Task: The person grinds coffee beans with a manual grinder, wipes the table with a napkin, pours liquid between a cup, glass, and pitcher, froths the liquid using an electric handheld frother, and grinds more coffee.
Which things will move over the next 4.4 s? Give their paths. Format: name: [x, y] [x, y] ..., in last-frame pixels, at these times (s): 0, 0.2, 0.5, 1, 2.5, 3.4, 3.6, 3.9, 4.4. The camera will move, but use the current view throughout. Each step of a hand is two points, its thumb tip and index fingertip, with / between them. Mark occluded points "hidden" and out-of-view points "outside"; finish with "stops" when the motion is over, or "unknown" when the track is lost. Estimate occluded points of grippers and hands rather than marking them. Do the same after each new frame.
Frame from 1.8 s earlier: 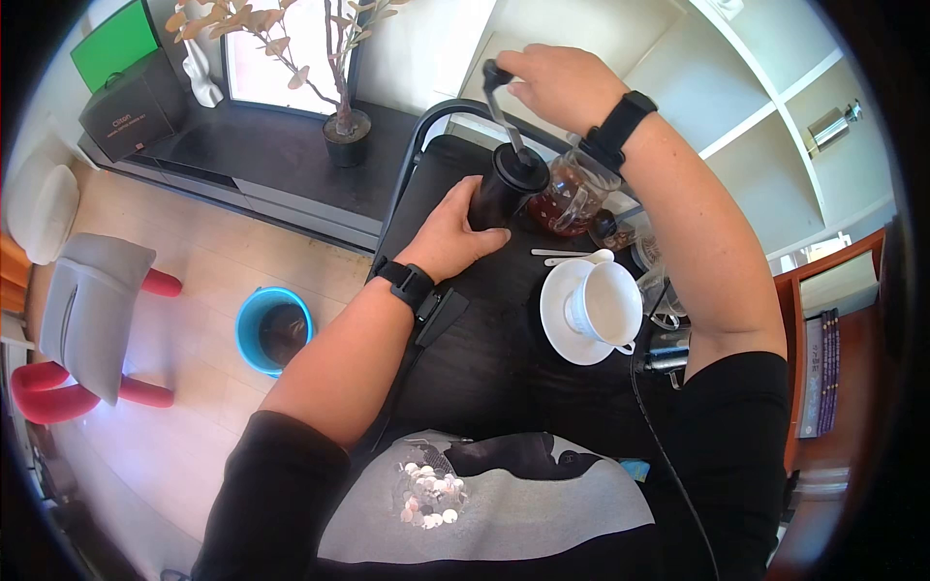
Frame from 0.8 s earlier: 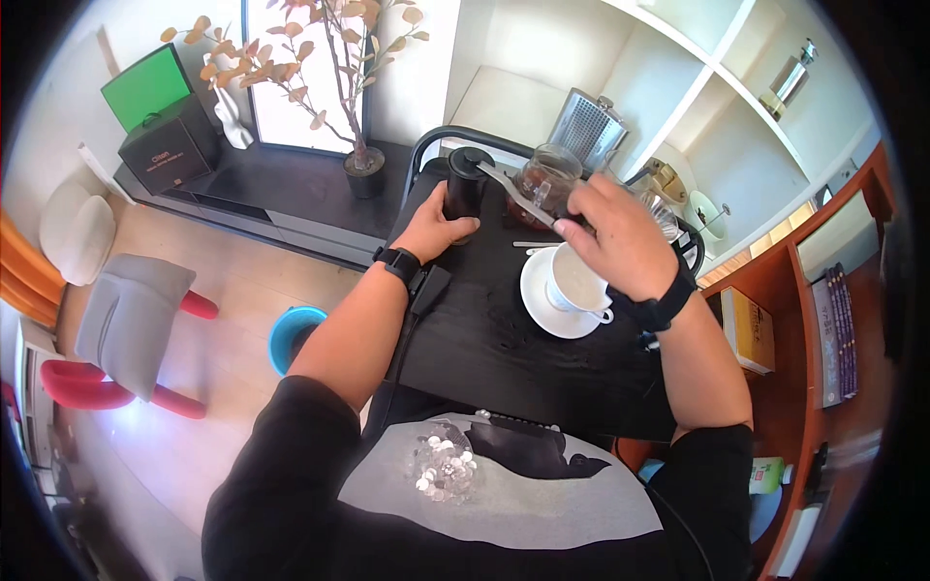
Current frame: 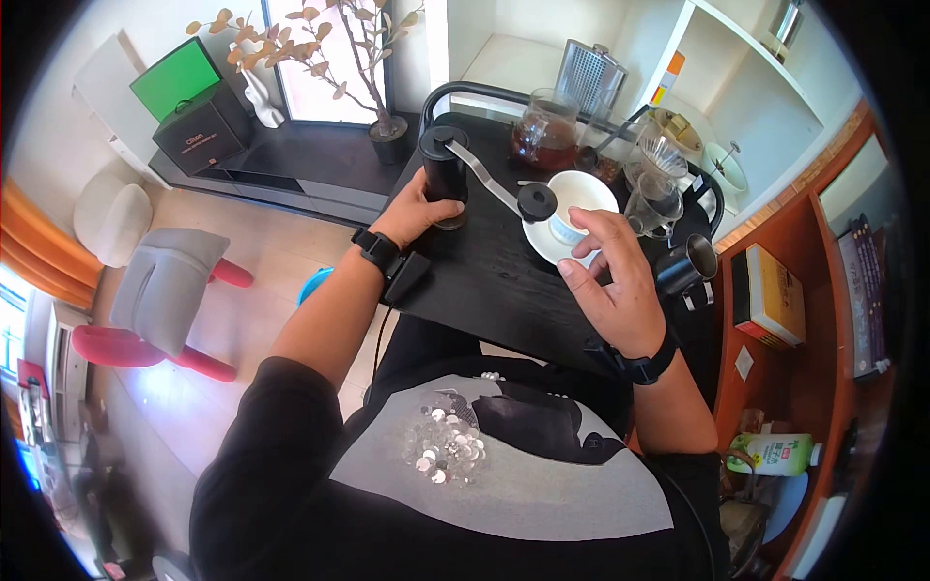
black manual coffee grinder: [445, 174] [446, 176] [451, 178] [452, 174] [480, 104] stops
left hand: [463, 207]/[453, 170] [455, 197]/[435, 143] [448, 176]/[433, 121] [459, 188]/[430, 134] [419, 142]/[416, 132] [416, 256]/[424, 242] stops
right hand: [568, 265]/[576, 215] [567, 294]/[572, 250] [587, 322]/[587, 290] [603, 343]/[598, 320] [603, 341]/[596, 327] [636, 323]/[631, 314] [677, 277]/[674, 273] [696, 187]/[698, 186] [673, 188]/[676, 184]

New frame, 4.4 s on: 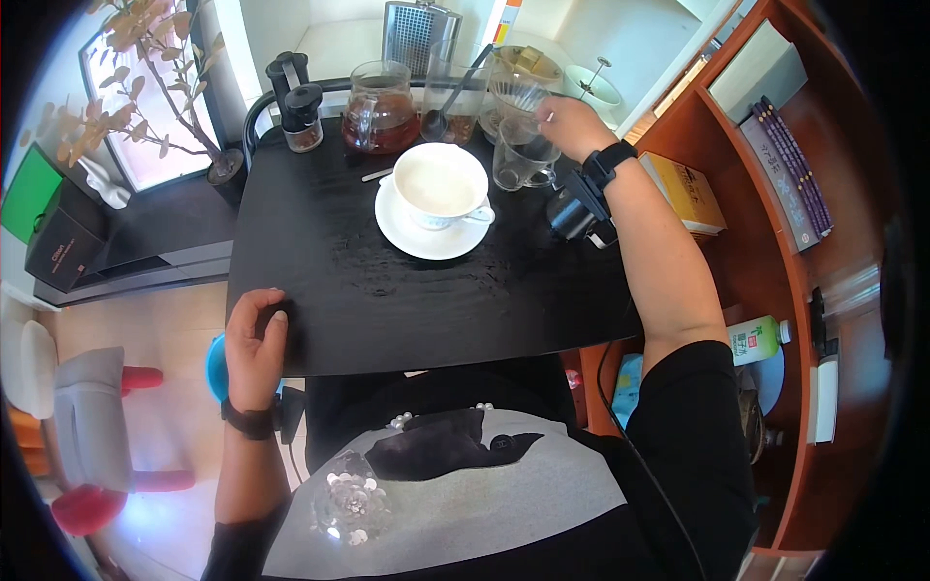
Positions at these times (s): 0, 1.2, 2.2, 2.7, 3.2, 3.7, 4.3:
clear ribbed coffee dripper: [516, 99] [521, 91] [534, 112] [530, 119] stops
steel gooseneck pitcher: [573, 208] [573, 208] [573, 208] [573, 208] [573, 208] [594, 204] [612, 216]
right hand: [542, 126]/[544, 119] [546, 97]/[547, 94] [579, 125]/[576, 116] [570, 143]/[566, 131] [630, 214]/[638, 197] [626, 219]/[618, 233] [649, 238]/[641, 249]

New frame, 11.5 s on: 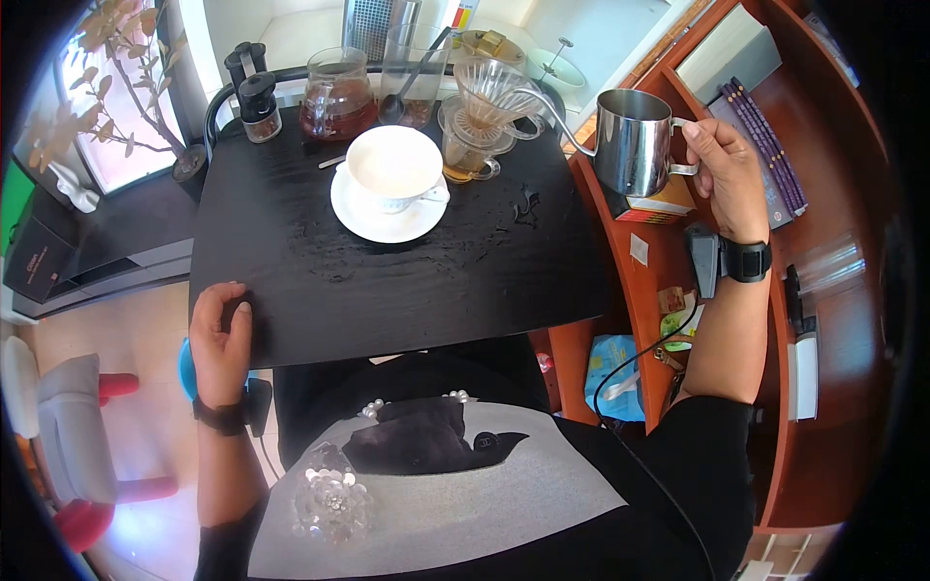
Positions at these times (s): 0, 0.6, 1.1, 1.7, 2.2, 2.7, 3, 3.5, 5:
steel gooseneck pitcher: [634, 142] [633, 143] [630, 145] [630, 145] [632, 146] [629, 150] [623, 152] [616, 158] [551, 154]
right hand: [691, 124]/[687, 138] [689, 127]/[688, 140] [688, 126]/[687, 142] [687, 126]/[687, 144] [689, 127]/[688, 144] [685, 130]/[684, 148] [682, 137]/[679, 152] [677, 175]/[667, 186] [642, 207]/[631, 199]

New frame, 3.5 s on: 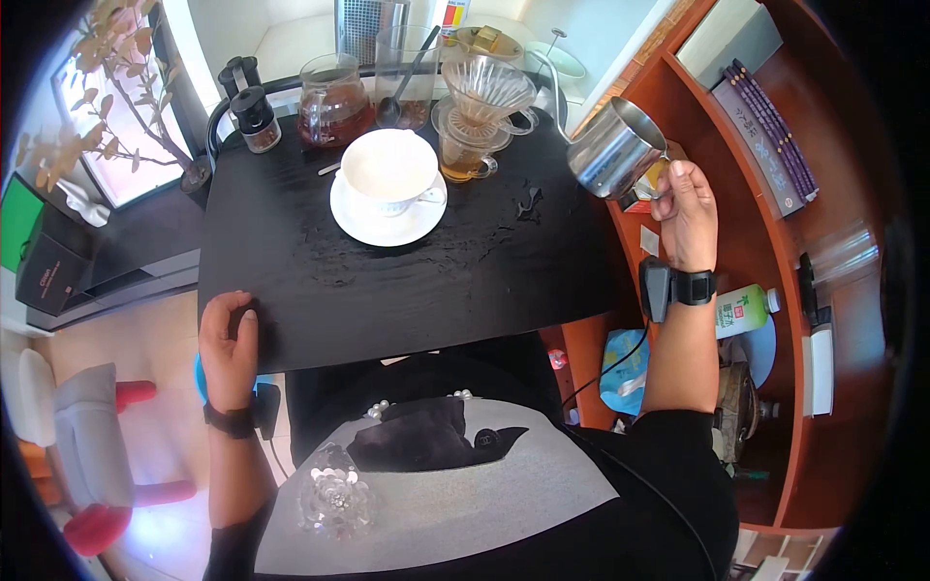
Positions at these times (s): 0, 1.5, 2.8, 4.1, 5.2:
steel gooseneck pitcher: [615, 148] [548, 149] stops
left hand: [246, 317]/[245, 302] [253, 316]/[258, 304] [260, 310]/[259, 304] [264, 315]/[258, 280] [261, 311]/[252, 275]
right hand: [679, 163]/[669, 174] [648, 198]/[637, 190] [568, 278]/[565, 274] [604, 266]/[611, 235] [577, 262]/[582, 238]

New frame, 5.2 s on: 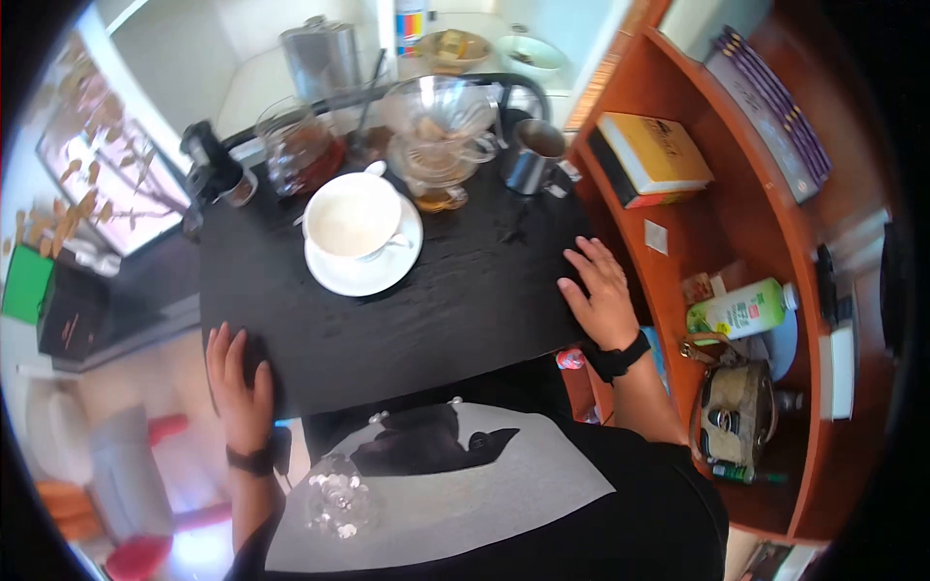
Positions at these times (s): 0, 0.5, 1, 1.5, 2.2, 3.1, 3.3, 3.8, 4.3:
clear ribbed coffee dripper: [437, 123] [437, 123] [437, 123] [437, 123] [437, 125] [453, 69] [443, 71] [443, 94] [437, 102]

